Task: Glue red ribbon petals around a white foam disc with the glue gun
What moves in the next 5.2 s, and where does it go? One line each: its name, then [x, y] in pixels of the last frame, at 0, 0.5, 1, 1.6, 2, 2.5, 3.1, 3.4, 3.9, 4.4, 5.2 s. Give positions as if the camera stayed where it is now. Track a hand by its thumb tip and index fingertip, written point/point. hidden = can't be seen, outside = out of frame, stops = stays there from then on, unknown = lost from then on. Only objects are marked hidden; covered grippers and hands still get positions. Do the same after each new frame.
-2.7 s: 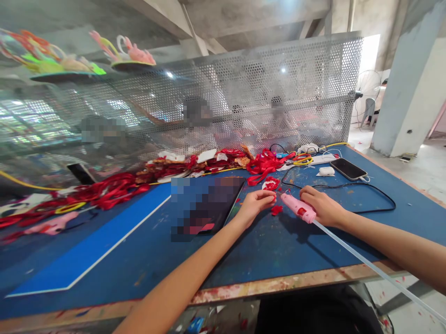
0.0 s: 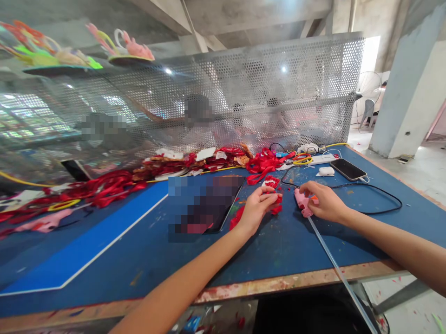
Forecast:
red ribbon petal: [279, 198] [289, 206] [290, 203] [291, 204] [291, 205] [291, 207] [289, 213] [288, 215] [286, 218] hidden hidden
left hand: [280, 196]/[273, 191] [289, 203]/[283, 198] [287, 200]/[282, 197] [291, 209]/[284, 200] [290, 208]/[285, 202] [289, 210]/[283, 202] [288, 217]/[287, 211] [286, 218]/[289, 217] [289, 216]/[289, 217] [257, 185]/[257, 184] [260, 187]/[257, 185]
right hand: [308, 201]/[299, 197] [296, 211]/[288, 212] [294, 204]/[292, 209] [295, 205]/[294, 208] [295, 207]/[293, 210] [294, 208]/[296, 197] [294, 212]/[291, 215] [292, 217]/[291, 219] [293, 219]/[293, 223] [304, 192]/[305, 196] [305, 194]/[306, 198]

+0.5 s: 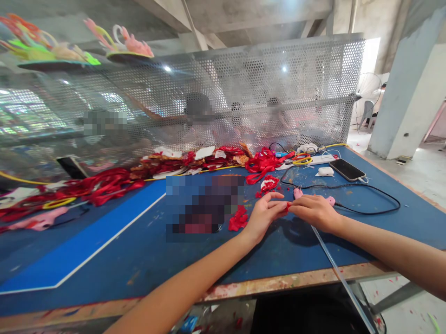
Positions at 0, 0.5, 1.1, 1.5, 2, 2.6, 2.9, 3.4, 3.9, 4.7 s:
red ribbon petal: [288, 206] [289, 203] [290, 204] [290, 205] [291, 207] [288, 213] [287, 215] [285, 218] hidden hidden
left hand: [289, 203]/[282, 198] [287, 200]/[282, 197] [291, 209]/[283, 200] [289, 208]/[284, 202] [289, 209]/[282, 202] [287, 217]/[286, 211] [286, 218]/[288, 217] [288, 216]/[289, 217] [256, 184]/[257, 184] [259, 186]/[256, 184]
right hand: [295, 211]/[287, 212] [294, 204]/[292, 209] [294, 205]/[293, 208] [294, 207]/[292, 210] [293, 208]/[295, 197] [294, 212]/[290, 215] [291, 217]/[290, 219] [292, 219]/[293, 223] [303, 193]/[304, 196] [304, 194]/[305, 198]

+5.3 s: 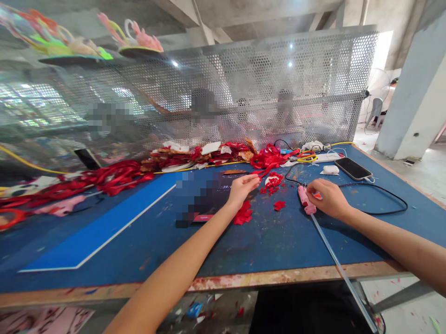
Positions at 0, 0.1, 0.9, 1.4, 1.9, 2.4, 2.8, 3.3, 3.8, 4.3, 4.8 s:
left hand: [262, 179]/[259, 177] [261, 178]/[258, 175] [250, 183]/[251, 178] [258, 177]/[259, 179] [263, 179]/[260, 179] [295, 202]/[286, 209] [297, 206]/[287, 214] [298, 205]/[289, 214] [298, 206]/[289, 214] [296, 204]/[288, 212] [289, 197]/[288, 206]
right hand: [310, 192]/[310, 196] [310, 192]/[310, 196] [309, 193]/[309, 197] [309, 193]/[309, 198] [309, 194]/[310, 198] [296, 211]/[293, 208] [298, 209]/[293, 210] [300, 208]/[296, 211] [300, 208]/[297, 211] [302, 208]/[300, 211] [305, 206]/[306, 213]

